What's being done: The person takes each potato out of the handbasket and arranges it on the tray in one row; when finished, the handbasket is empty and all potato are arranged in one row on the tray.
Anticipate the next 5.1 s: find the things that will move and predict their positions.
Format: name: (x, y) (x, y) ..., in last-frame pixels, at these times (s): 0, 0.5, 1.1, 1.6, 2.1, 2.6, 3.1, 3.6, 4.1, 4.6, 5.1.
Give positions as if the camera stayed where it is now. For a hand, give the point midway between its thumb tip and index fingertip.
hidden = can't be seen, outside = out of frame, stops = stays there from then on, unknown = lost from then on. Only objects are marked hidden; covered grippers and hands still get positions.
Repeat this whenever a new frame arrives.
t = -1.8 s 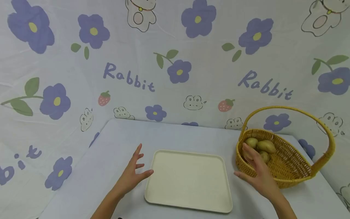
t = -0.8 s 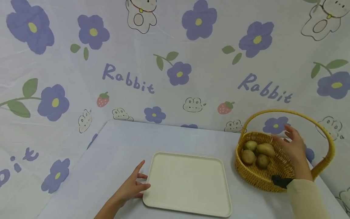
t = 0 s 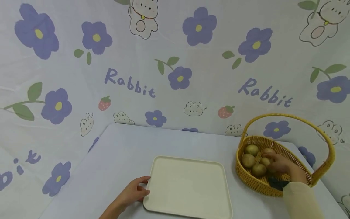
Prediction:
large oblong potato: (265, 161) (249, 141) (175, 157) (161, 162) (162, 163) (161, 162) stops
right hand: (260, 156) (244, 135) (177, 152) (163, 157) (165, 157) (163, 156) (163, 157) (165, 157) (210, 140) (259, 134) (245, 148)

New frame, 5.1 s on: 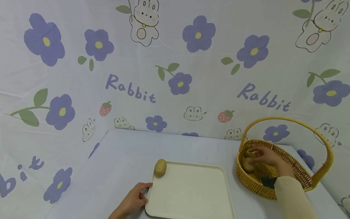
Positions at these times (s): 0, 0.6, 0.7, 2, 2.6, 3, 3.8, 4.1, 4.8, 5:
tan oval potato: (249, 164) (248, 164) (248, 164) (176, 167) (172, 168) stops
right hand: (245, 151) (243, 158) (243, 158) (179, 161) stops

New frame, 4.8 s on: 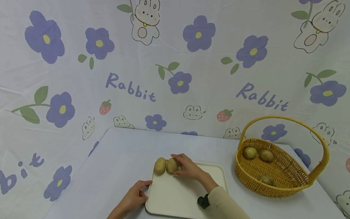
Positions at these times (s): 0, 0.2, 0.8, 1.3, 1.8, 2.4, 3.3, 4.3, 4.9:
greenish yellow potato: (250, 153) (250, 153) (250, 153) (250, 153) (250, 153) (250, 153) (248, 157) (200, 160) (188, 168)
right hand: (176, 159) (176, 159) (178, 159) (180, 157) (228, 145) (249, 136) (241, 150) (199, 155) (189, 162)

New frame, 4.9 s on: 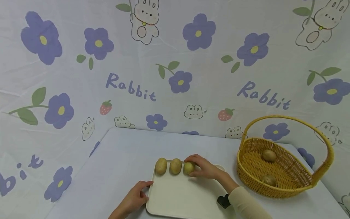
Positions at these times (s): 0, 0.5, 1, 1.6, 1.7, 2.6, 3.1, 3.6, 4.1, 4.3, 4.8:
small brown potato: (269, 156) (269, 156) (269, 156) (269, 156) (269, 156) (269, 156) (269, 156) (269, 156) (266, 154) (266, 155) (263, 150)
right hand: (190, 162) (190, 161) (190, 161) (190, 161) (190, 161) (207, 149) (253, 136) (260, 141) (257, 150) (257, 153) (255, 145)

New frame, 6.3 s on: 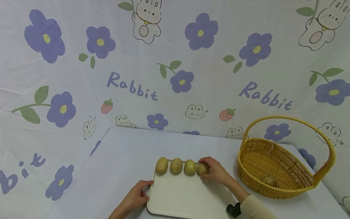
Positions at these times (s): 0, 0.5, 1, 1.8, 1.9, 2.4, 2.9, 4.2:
round blotchy potato: (270, 181) (270, 181) (270, 181) (270, 178) (270, 178) (259, 160) (218, 167) (215, 171)
right hand: (201, 163) (203, 162) (217, 154) (257, 170) (257, 171) (253, 154) (216, 161) (213, 163)

